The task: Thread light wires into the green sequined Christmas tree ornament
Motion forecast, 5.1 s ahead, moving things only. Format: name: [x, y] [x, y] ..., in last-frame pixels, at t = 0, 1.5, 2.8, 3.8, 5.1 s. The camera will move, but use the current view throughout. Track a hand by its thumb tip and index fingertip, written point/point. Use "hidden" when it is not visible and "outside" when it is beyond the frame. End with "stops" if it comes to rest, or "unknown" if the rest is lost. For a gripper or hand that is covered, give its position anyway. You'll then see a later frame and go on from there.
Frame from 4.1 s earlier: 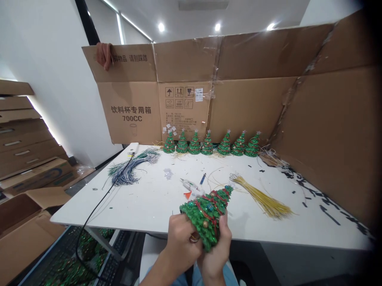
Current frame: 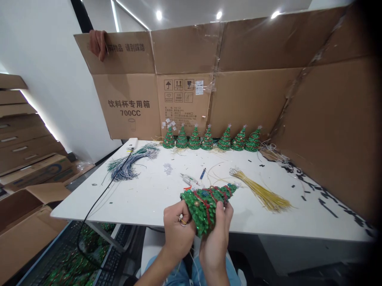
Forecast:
thin light wires: [182, 221] [190, 230] [187, 226] stops
left hand: [191, 214]/[182, 225] [196, 214]/[192, 232] [194, 210]/[195, 222] stops

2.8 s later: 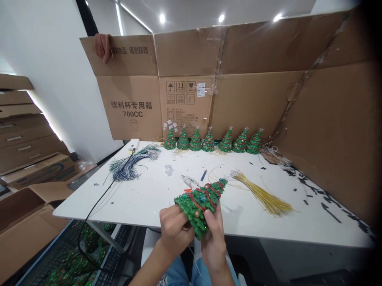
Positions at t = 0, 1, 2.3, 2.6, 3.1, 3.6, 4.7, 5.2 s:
green sequined Christmas tree ornament: [199, 206] [199, 205] [200, 207] [200, 206] [200, 206] [202, 208] [206, 211] [207, 212]
thin light wires: [186, 228] [185, 227] [187, 230] [187, 227] [188, 227] [190, 233] [192, 237] hidden
left hand: [193, 212]/[194, 225] [195, 211]/[193, 225] [194, 213]/[194, 227] [193, 212]/[193, 226] [194, 212]/[193, 227] [196, 215]/[197, 229] [201, 222]/[200, 234] [202, 226]/[204, 234]
right hand: [209, 206]/[213, 188] [216, 207]/[213, 189] [214, 206]/[213, 189] [213, 204]/[212, 189] [213, 203]/[212, 188] [216, 206]/[215, 190] [220, 212]/[221, 195] [219, 213]/[223, 194]

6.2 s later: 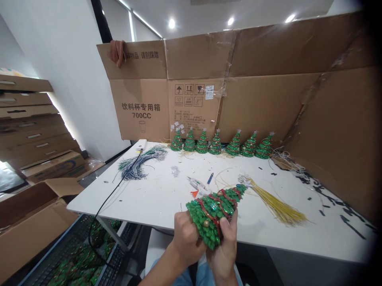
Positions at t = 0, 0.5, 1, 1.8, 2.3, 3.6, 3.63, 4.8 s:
green sequined Christmas tree ornament: [213, 213] [214, 212] [215, 213] [223, 214] [225, 213] [215, 211] stops
thin light wires: hidden hidden hidden hidden [207, 236] [198, 233] stops
left hand: [209, 227]/[213, 233] [210, 225]/[213, 229] [211, 227]/[214, 227] [213, 223]/[215, 234] [216, 223]/[221, 230] [209, 221]/[208, 232] stops
right hand: [223, 212]/[230, 195] [223, 213]/[230, 197] [225, 210]/[231, 196] [240, 208]/[227, 196] [244, 207]/[231, 197] [226, 216]/[228, 197] stops

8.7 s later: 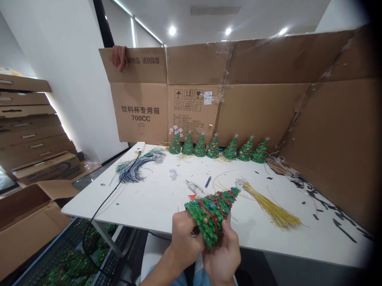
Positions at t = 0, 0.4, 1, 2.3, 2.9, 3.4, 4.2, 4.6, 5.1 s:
left hand: [208, 221]/[206, 234] [208, 221]/[207, 233] [207, 222]/[208, 231] [207, 225]/[209, 230] [208, 229]/[207, 233] [206, 227]/[207, 238] [207, 229]/[209, 238] [205, 224]/[208, 229] [208, 223]/[210, 232]
right hand: [226, 218]/[224, 201] [223, 216]/[223, 199] [223, 218]/[224, 199] [225, 221]/[225, 202] [224, 222]/[226, 202] [224, 220]/[223, 201] [220, 212]/[219, 200] [224, 213]/[224, 199] [222, 217]/[225, 199]

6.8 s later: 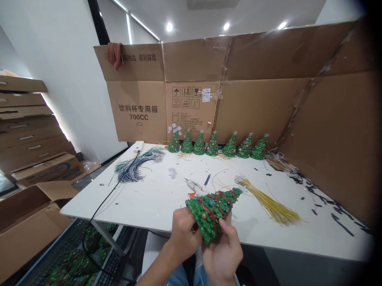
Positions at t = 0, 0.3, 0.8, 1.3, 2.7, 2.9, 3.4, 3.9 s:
green sequined Christmas tree ornament: [211, 211] [213, 210] [220, 210] [218, 215] [217, 220] [216, 218] stops
left hand: [205, 217]/[207, 224] [204, 216]/[206, 226] [208, 219]/[214, 222] [205, 217]/[196, 234] [206, 217]/[202, 239] [203, 216]/[198, 238] [205, 220]/[197, 242] [207, 222]/[202, 247]
right hand: [222, 215]/[226, 197] [224, 213]/[223, 201] [232, 213]/[230, 211] [231, 220]/[229, 218] [229, 227]/[233, 205] [229, 224]/[230, 203] [231, 224]/[228, 215] [233, 223]/[226, 222]

